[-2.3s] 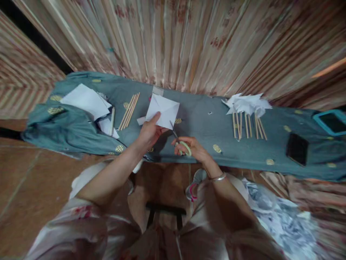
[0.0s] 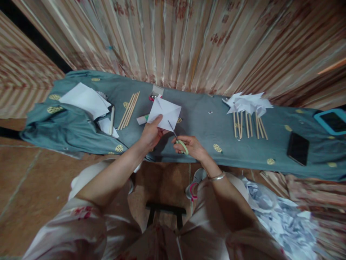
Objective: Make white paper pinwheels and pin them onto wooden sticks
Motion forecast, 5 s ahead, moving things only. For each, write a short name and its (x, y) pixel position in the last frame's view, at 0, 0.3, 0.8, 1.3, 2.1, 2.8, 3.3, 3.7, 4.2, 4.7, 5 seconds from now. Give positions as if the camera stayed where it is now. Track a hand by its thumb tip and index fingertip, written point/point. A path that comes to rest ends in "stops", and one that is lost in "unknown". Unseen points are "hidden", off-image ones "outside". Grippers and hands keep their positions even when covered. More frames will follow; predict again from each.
creased white paper square: (165, 114) (166, 115) (166, 116) (166, 116) (166, 117) (161, 111) (164, 115) (176, 127) (177, 129) (180, 129) (182, 128)
green-handled scissors: (178, 139) (178, 140) (178, 139) (178, 139) (178, 139) (178, 139) (190, 130) (197, 125) (199, 124) (202, 123) (205, 122)
left hand: (164, 115)/(164, 114) (166, 116)/(165, 116) (165, 118)/(166, 118) (165, 118)/(166, 119) (165, 117)/(165, 118) (159, 113)/(161, 112) (164, 116)/(164, 115) (177, 127)/(175, 126) (176, 131)/(173, 130) (172, 132)/(171, 134) (172, 130)/(169, 133)
right hand: (171, 149)/(173, 145) (172, 148)/(173, 145) (172, 147)/(173, 144) (172, 147)/(173, 144) (171, 147)/(174, 144) (172, 149)/(175, 146) (185, 131)/(185, 132) (187, 127)/(190, 125) (188, 128)/(192, 125) (191, 127)/(195, 124) (194, 126)/(197, 124)

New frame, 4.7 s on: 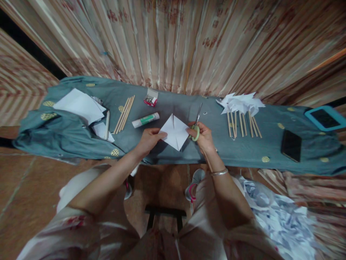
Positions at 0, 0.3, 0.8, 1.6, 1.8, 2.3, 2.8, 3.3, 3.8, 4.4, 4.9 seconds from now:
creased white paper square: (175, 131) (177, 130) (179, 128) (166, 117) (168, 116) (166, 116) (150, 110) (152, 113) stops
green-handled scissors: (196, 125) (199, 124) (201, 124) (187, 125) (186, 125) (178, 128) (171, 137) (168, 141) stops
left hand: (168, 134)/(167, 136) (167, 132)/(165, 135) (162, 129)/(161, 132) (175, 128)/(173, 127) (172, 123)/(170, 123) (171, 124)/(169, 122) (151, 114)/(152, 113) (154, 117)/(158, 115) stops
right hand: (185, 129)/(189, 126) (188, 128)/(192, 125) (190, 127)/(194, 124) (177, 125)/(181, 124) (176, 125)/(180, 125) (169, 127)/(173, 129) (166, 138)/(166, 140) (164, 146)/(164, 146) stops

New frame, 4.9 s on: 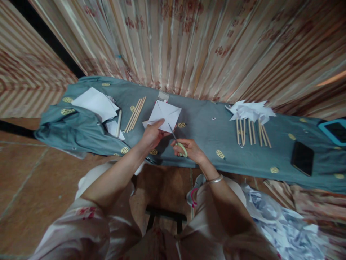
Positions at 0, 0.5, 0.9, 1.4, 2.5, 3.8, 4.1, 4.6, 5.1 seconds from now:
creased white paper square: (165, 116) (166, 117) (166, 118) (167, 117) (169, 119) (167, 116) (172, 122) (177, 129) (178, 128)
green-handled scissors: (177, 142) (177, 142) (178, 141) (178, 142) (179, 141) (181, 145) (191, 139) (203, 140) (203, 139)
left hand: (165, 119)/(168, 118) (167, 122)/(170, 120) (168, 122)/(169, 119) (171, 126)/(168, 125) (173, 128)/(169, 128) (171, 126)/(167, 123) (176, 130)/(173, 128) (182, 136)/(180, 134) (177, 138)/(176, 129)
right hand: (171, 149)/(172, 148) (172, 148)/(172, 147) (172, 149)/(173, 147) (172, 148)/(173, 148) (172, 147)/(173, 147) (174, 153)/(177, 150) (187, 146)/(190, 140) (201, 145)/(204, 142) (204, 145)/(205, 140)

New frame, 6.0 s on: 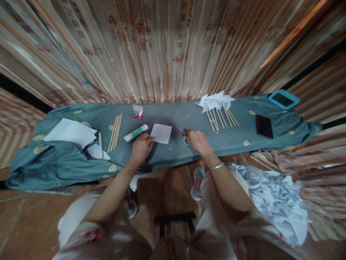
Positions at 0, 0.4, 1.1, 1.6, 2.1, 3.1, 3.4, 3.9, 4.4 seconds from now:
white and green glue stick: (136, 133) (136, 133) (136, 133) (138, 132) (145, 130) (177, 130) (178, 129) (175, 133) (170, 135)
white glue stick cap: (128, 138) (128, 138) (128, 138) hidden hidden (147, 142) (145, 141) (140, 140) (140, 140)
left hand: (152, 141)/(156, 140) (161, 146)/(163, 147) (166, 150)/(167, 140) (139, 138)/(137, 127) (145, 136)/(143, 133) (150, 142)/(154, 136) (153, 141)/(158, 134) (168, 142)/(165, 132) (163, 140)/(161, 137)
right hand: (188, 136)/(188, 135) (191, 135)/(192, 137) (172, 144)/(166, 139) (173, 143)/(168, 137) (163, 142)/(160, 135) (173, 124)/(172, 129) (173, 129)/(175, 128) (168, 136)/(170, 130) (167, 131)/(167, 133)

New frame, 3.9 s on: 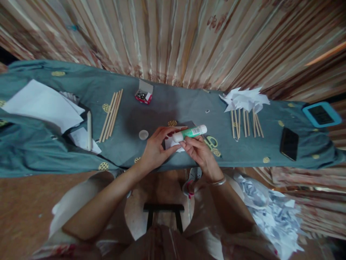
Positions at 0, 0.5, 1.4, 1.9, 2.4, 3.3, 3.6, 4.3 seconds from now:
white and green glue stick: (190, 133) (183, 134) (180, 135) (180, 135) (187, 132) (196, 129) (191, 129) (186, 126)
left hand: (181, 146)/(179, 131) (174, 141)/(171, 136) (173, 142)/(170, 137) (173, 141)/(172, 137) (174, 141)/(172, 130) (176, 157)/(178, 147) stops
right hand: (182, 138)/(186, 130) (183, 132)/(181, 132) (193, 126)/(185, 130) (192, 126)/(187, 130) (187, 130)/(186, 133) (182, 135)/(188, 134) (179, 136)/(186, 135) (176, 136)/(181, 133)

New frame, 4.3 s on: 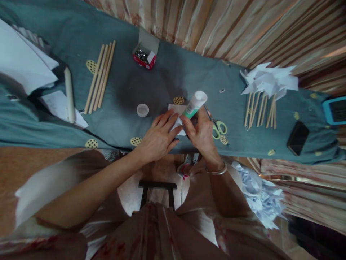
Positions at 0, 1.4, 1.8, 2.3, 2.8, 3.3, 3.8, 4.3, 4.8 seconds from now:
white and green glue stick: (194, 105) (198, 105) (195, 104) (192, 107) (196, 109) (197, 104) (216, 101) (217, 104) (206, 104)
white glue stick cap: (143, 110) (143, 110) (143, 110) (143, 110) (143, 110) (143, 110) (143, 110) (143, 110) (157, 111)
left hand: (178, 141)/(182, 128) (179, 141)/(182, 128) (179, 141)/(183, 130) (178, 141)/(183, 129) (179, 141)/(184, 129) (178, 141)/(183, 130) (178, 140)/(182, 130) (146, 118)/(143, 98) (157, 117)/(158, 107)
right hand: (182, 116)/(187, 113) (184, 117)/(191, 115) (183, 115)/(189, 114) (180, 117)/(185, 115) (184, 119)/(189, 118) (185, 115)/(190, 114) (200, 106)/(197, 109) (221, 97)/(208, 104) (204, 102)/(196, 103)

